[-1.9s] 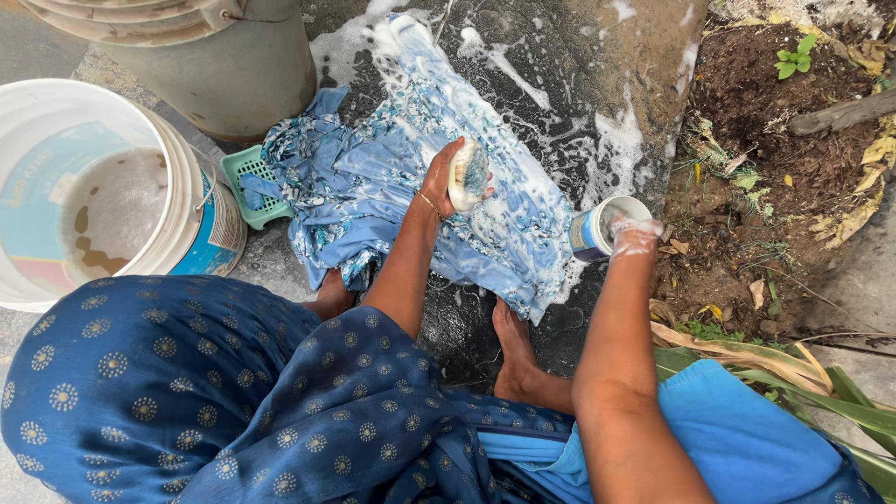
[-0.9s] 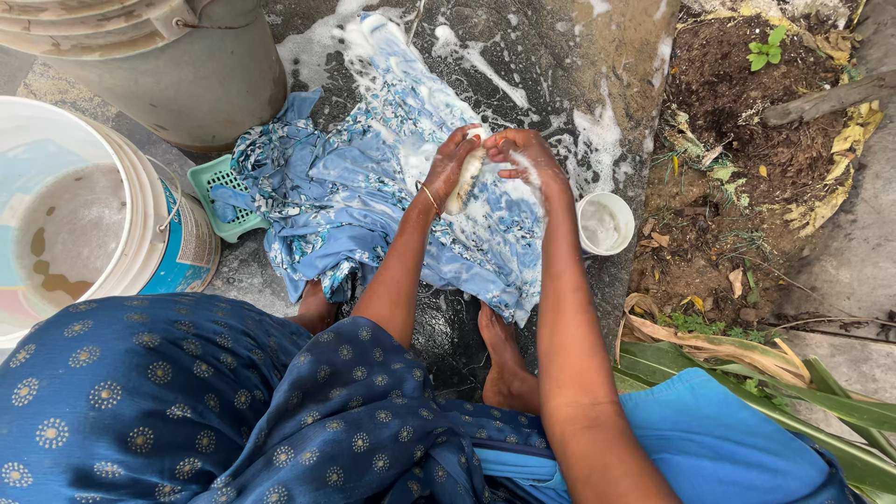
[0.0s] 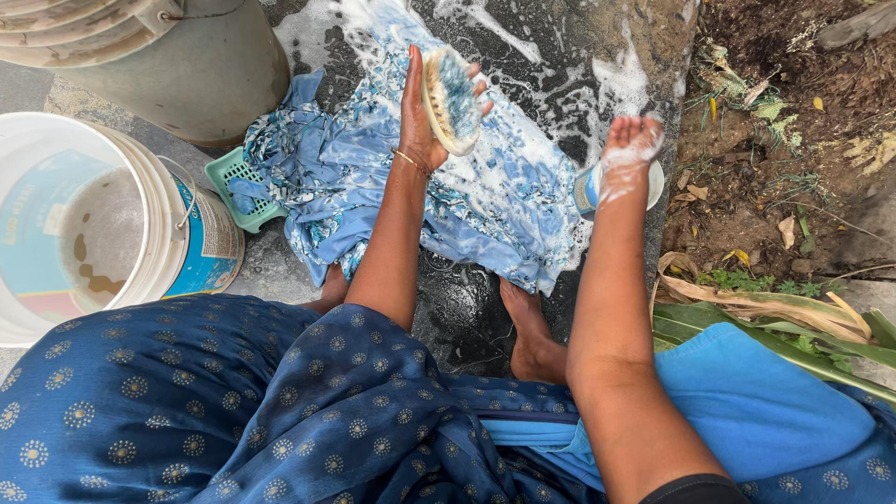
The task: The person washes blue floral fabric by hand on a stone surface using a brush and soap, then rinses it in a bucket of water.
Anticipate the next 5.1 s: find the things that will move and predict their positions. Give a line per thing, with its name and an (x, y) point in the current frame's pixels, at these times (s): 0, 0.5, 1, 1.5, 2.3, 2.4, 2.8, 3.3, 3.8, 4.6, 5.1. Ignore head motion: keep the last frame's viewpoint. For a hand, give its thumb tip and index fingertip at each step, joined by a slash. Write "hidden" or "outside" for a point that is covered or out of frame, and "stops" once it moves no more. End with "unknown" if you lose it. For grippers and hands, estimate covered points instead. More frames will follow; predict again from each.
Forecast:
oval scrub brush: (452, 98) (461, 134) (457, 131) (430, 105) (459, 103) (504, 94) (670, 151) (649, 154) (627, 157) (486, 66) (479, 56)
left hand: (413, 53)/(459, 56) (431, 89)/(471, 96) (450, 92)/(470, 92) (423, 74)/(446, 36) (427, 55)/(448, 56) (427, 55)/(448, 58) (500, 113)/(510, 115) (535, 165)/(541, 170) (533, 146)/(542, 150) (466, 34)/(477, 34) (469, 42)/(475, 36)
right hand: (653, 108)/(645, 114) (622, 142)/(610, 149) (477, 67)/(470, 89) (452, 108)/(454, 132) (471, 102)/(472, 54) (515, 90)/(523, 47) (666, 159)/(674, 146) (607, 189)/(605, 193) (646, 139)/(642, 139) (499, 112)/(496, 87) (493, 90)/(483, 78)

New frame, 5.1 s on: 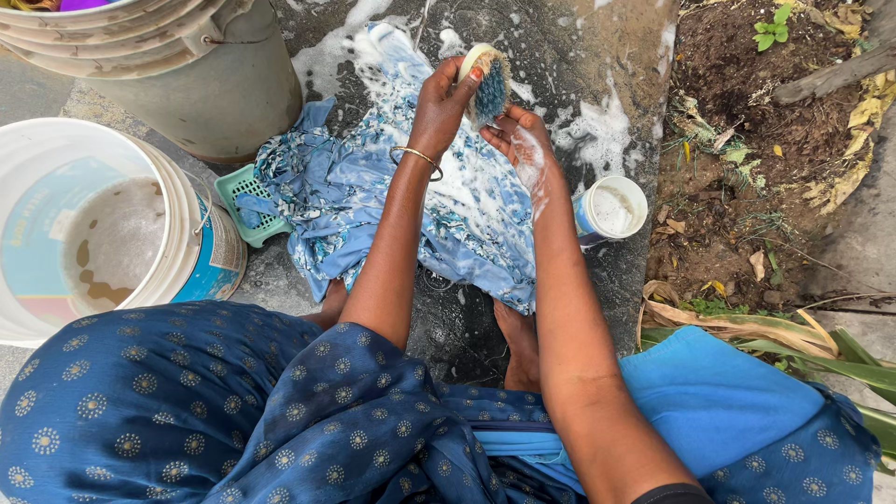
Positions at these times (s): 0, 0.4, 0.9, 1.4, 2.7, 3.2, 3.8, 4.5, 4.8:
oval scrub brush: (486, 85) (483, 94) (486, 101) (505, 112) (505, 117) (497, 113) (488, 119) (450, 126) (442, 146)
left hand: (478, 73)/(483, 68) (481, 86)/(480, 71) (485, 99)/(485, 83) (510, 115)/(506, 100) (478, 127)/(493, 116) (481, 122)/(472, 104) (459, 132)/(460, 98) (419, 119)/(414, 108) (378, 159)/(376, 153)
right hand: (496, 119)/(487, 108) (485, 128)/(477, 122) (487, 132)/(483, 130) (497, 140)/(490, 137) (538, 99)/(499, 100) (528, 98)/(497, 95) (516, 108)/(491, 104) (458, 141)/(450, 127) (449, 150)/(451, 130)

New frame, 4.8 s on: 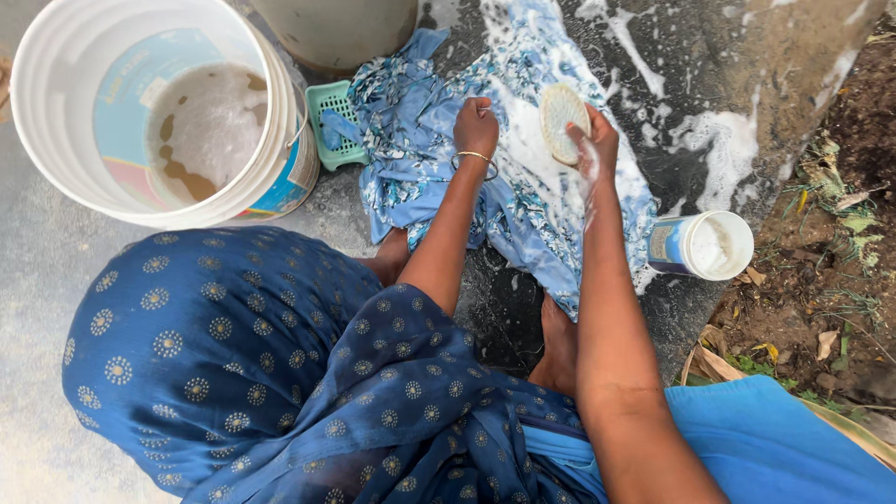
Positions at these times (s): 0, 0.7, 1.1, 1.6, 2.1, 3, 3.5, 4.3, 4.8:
oval scrub brush: (564, 123) (352, 112) (329, 139) stops
blue floral fabric: (504, 161) (504, 161) (504, 161) (504, 161) (547, 103) (498, 154) (523, 141) (496, 154) (488, 151)
left hand: (487, 113)/(486, 106) (382, 150)/(391, 134) (417, 137)/(418, 135) (479, 140)/(452, 114) (632, 71)/(623, 64) (478, 122)/(478, 88) (601, 74)/(585, 63) (524, 166)/(508, 155) (497, 137)/(486, 139)
right hand: (569, 129)/(579, 107) (376, 107)/(383, 95) (367, 138)/(365, 118) (591, 234)/(628, 241) (626, 116)/(639, 115) (609, 173)/(608, 166) (595, 133)/(616, 125) (521, 193)/(551, 171) (552, 127)/(552, 120)

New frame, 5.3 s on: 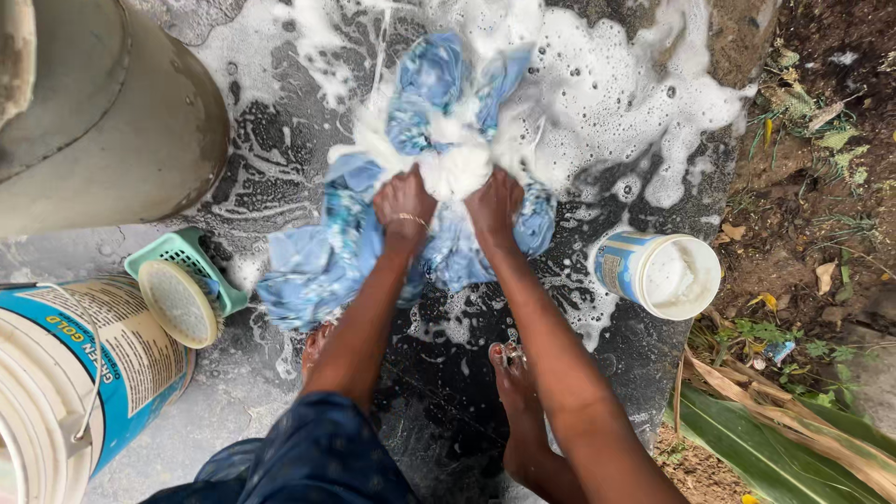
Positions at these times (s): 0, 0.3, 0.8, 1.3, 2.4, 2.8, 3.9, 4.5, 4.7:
blue floral fabric: (413, 189) (407, 195) (422, 208) (492, 140) (485, 184) (521, 160) (497, 222) (487, 195) (484, 156)
left hand: (422, 186)/(415, 166) (461, 169)/(439, 152) (306, 205)/(256, 206) (488, 140)/(432, 105) (445, 116)/(408, 82) (563, 132)/(546, 88) (491, 175)/(477, 139) (485, 144)/(481, 127) (470, 156)/(465, 147)
right hand: (460, 168)/(484, 157) (524, 182)/(528, 172) (590, 190)/(590, 172) (555, 143)/(573, 118) (553, 173)/(556, 127) (548, 190)/(560, 150) (525, 181)/(549, 138) (519, 126)/(538, 105) (543, 192)/(572, 172)

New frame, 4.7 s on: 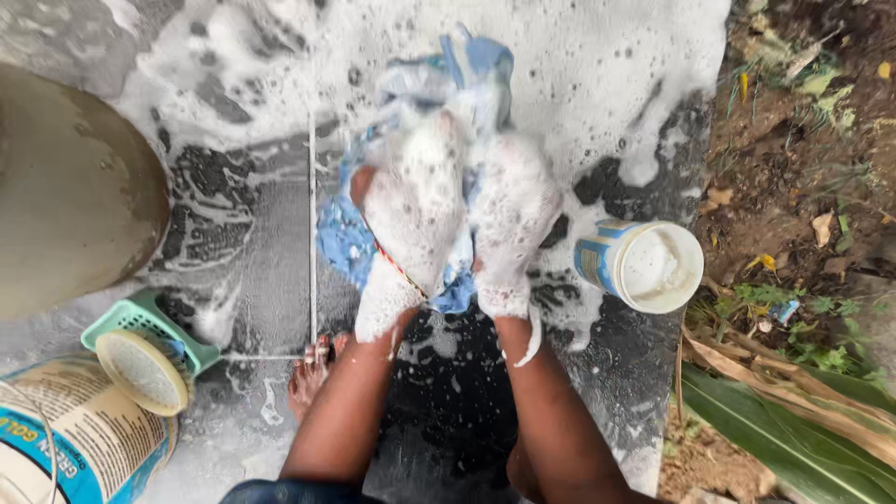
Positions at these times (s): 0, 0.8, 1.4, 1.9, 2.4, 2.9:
blue floral fabric: (427, 175) (464, 210) (440, 207) (431, 216) (457, 198) (426, 190)
left hand: (411, 179)/(406, 170) (471, 148)/(445, 110) (446, 166)/(428, 151) (338, 161)/(341, 157) (398, 183)/(390, 160) (415, 161)/(404, 146)
right hand: (484, 209)/(515, 180) (490, 164)/(508, 129) (463, 182)/(484, 167) (518, 142)/(530, 123) (480, 189)/(494, 160) (453, 161)/(463, 149)

